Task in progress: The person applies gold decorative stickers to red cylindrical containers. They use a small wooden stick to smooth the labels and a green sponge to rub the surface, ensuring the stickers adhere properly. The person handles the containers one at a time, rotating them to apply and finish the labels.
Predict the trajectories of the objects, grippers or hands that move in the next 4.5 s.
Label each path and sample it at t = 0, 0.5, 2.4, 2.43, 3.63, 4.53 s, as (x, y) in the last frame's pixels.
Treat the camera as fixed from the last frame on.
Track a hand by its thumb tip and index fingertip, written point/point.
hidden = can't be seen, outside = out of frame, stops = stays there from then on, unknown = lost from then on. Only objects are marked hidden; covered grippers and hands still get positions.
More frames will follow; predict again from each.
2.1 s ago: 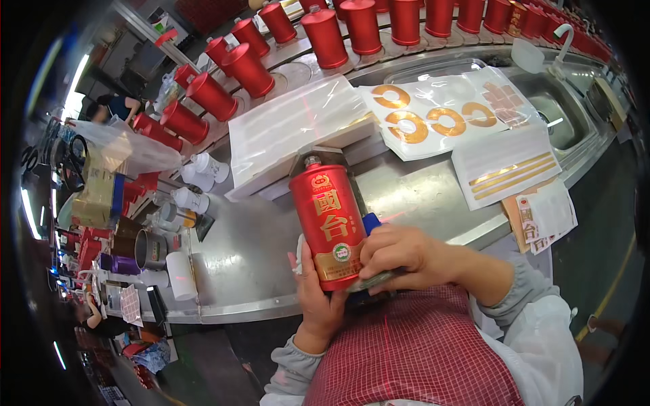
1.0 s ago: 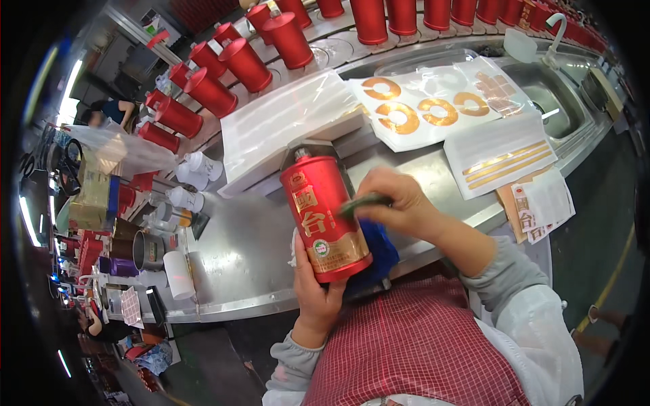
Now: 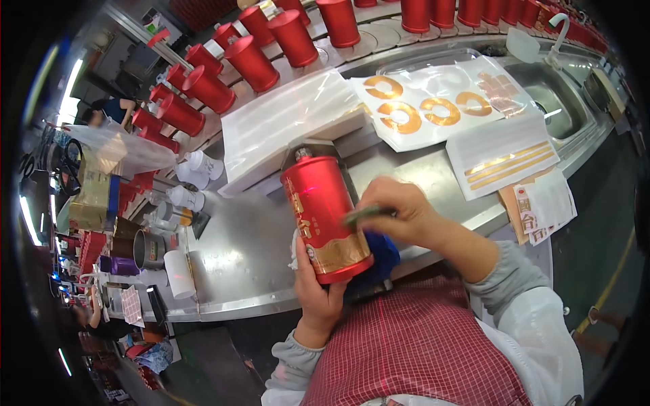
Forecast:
flat dark green smoothing tool: (368, 213) (352, 229) (375, 232) (374, 220) (342, 220) (368, 265)
right hand: (364, 235)/(362, 220) (354, 246)/(353, 230) (370, 249)/(369, 235) (371, 240)/(370, 226) (344, 241)/(347, 233) (358, 257)/(355, 247)

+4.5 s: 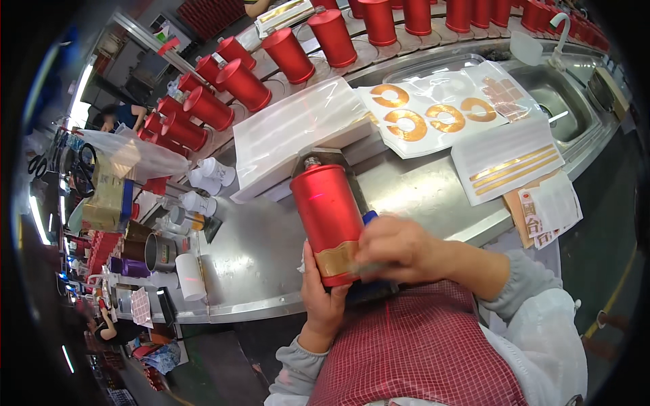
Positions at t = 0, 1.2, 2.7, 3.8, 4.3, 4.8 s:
flat dark green smoothing tool: (374, 269) (367, 223) (339, 234) (366, 226) (367, 225) (371, 223)
left hand: (351, 285)/(303, 243) (361, 281)/(305, 242) (357, 277)/(307, 243) (364, 279)/(307, 242) (353, 281)/(305, 245) (356, 286)/(305, 245)
right hand: (364, 261)/(361, 251) (369, 237)/(368, 228) (340, 249)/(344, 238) (367, 263)/(361, 250) (368, 236)/(367, 223) (371, 239)/(371, 228)

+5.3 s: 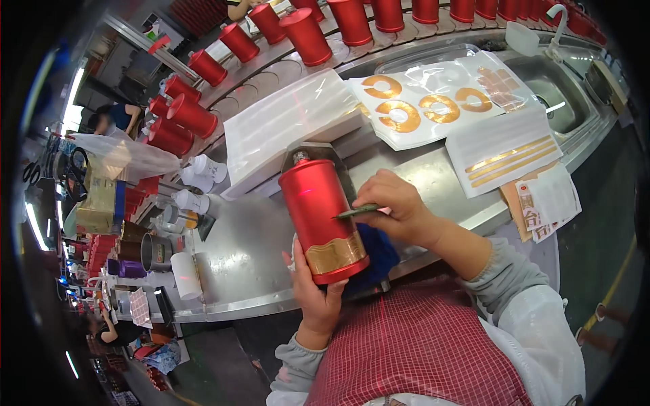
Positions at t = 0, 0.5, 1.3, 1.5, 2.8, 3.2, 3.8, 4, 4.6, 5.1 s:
flat dark green smoothing tool: (359, 211) (367, 216) (361, 208) (365, 214) hidden hidden (492, 143) (495, 148) (509, 167) (505, 168)
left hand: (347, 281)/(294, 240) (351, 280)/(296, 241) (345, 275)/(299, 241) (341, 277)/(303, 243) (324, 273)/(296, 240) (325, 273)/(297, 241) unknown
right hand: (361, 240)/(360, 227) (365, 245)/(367, 233) (361, 240)/(362, 227) (364, 244)/(359, 231) (496, 150)/(492, 120) (481, 162)/(482, 117) (490, 163)/(477, 153) (491, 170)/(481, 162) (496, 186)/(495, 178) (493, 185)/(490, 175)

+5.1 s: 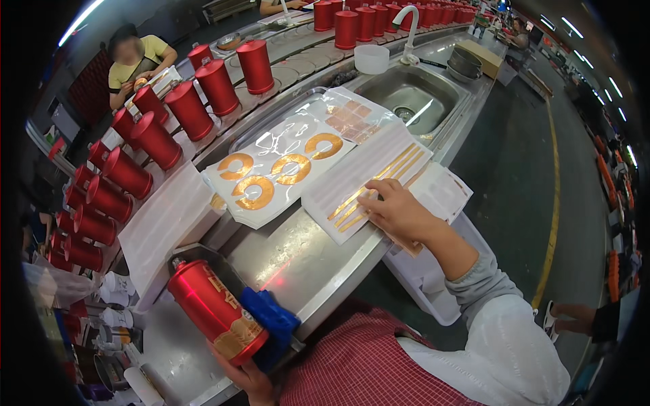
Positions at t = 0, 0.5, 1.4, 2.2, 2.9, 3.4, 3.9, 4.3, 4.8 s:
flat dark green smoothing tool: (380, 197) (378, 197) (377, 205) (376, 206) (375, 207) (347, 221) (284, 278) (262, 342) hidden
thin gold sticker strip: (352, 221) (352, 221) (352, 221) (360, 223) (356, 222) (281, 273) (197, 374) (187, 393) (173, 385)
right hand: (373, 218)/(367, 209) (372, 220)/(367, 213) (372, 231)/(366, 219) (369, 223)/(370, 217) (370, 224)/(372, 218) (345, 238)/(344, 236) (291, 322)/(267, 307) (257, 362)/(260, 353) (247, 347)/(252, 341)

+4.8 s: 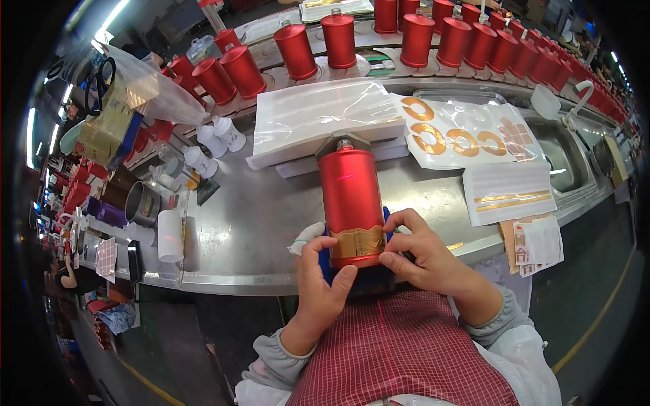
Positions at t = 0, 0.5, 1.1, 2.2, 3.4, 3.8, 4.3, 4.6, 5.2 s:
thin gold sticker strip: (364, 261) (368, 262) (372, 267) (366, 263) (388, 259) (389, 258) (391, 259) (398, 255) (392, 259)
left hand: (350, 264)/(329, 242) (353, 260)/(327, 234) (361, 261)/(362, 249) (344, 269)/(329, 259) (354, 288)/(361, 288) (365, 273)/(361, 263) (353, 286)/(360, 285) (364, 274)/(370, 266) (349, 285)/(357, 284)

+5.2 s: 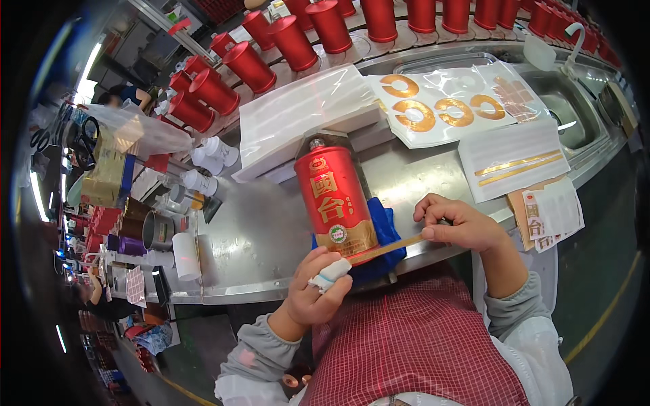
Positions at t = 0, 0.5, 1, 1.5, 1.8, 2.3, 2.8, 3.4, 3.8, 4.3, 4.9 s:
flat dark green smoothing tool: (445, 222) (440, 225) (442, 222) (453, 223) (456, 239) (457, 215) (486, 219) (469, 217) (465, 218) (462, 219) (456, 221)
thin gold sticker strip: (385, 250) (374, 254) (385, 249) (390, 250) (385, 260) (387, 248) (409, 255) (394, 246) (403, 243) (392, 249) (390, 246)
left hand: (344, 281)/(348, 280) (346, 268)/(325, 256) (347, 278)/(353, 279) (340, 280)/(346, 281) (326, 280)/(326, 279) (343, 264)/(328, 237) (339, 260)/(313, 224) (341, 270)/(320, 247) (352, 277)/(363, 275) (342, 277)/(332, 270) (352, 267)/(347, 258)
right hand: (425, 236)/(431, 238) (421, 242)/(424, 241) (423, 236)/(427, 238) (433, 239)/(439, 241) (438, 259)/(447, 257) (445, 235)/(452, 234) (490, 250)/(496, 245) (453, 228)/(458, 225) (449, 228)/(454, 224) (443, 233)/(449, 231) (440, 235)/(446, 233)

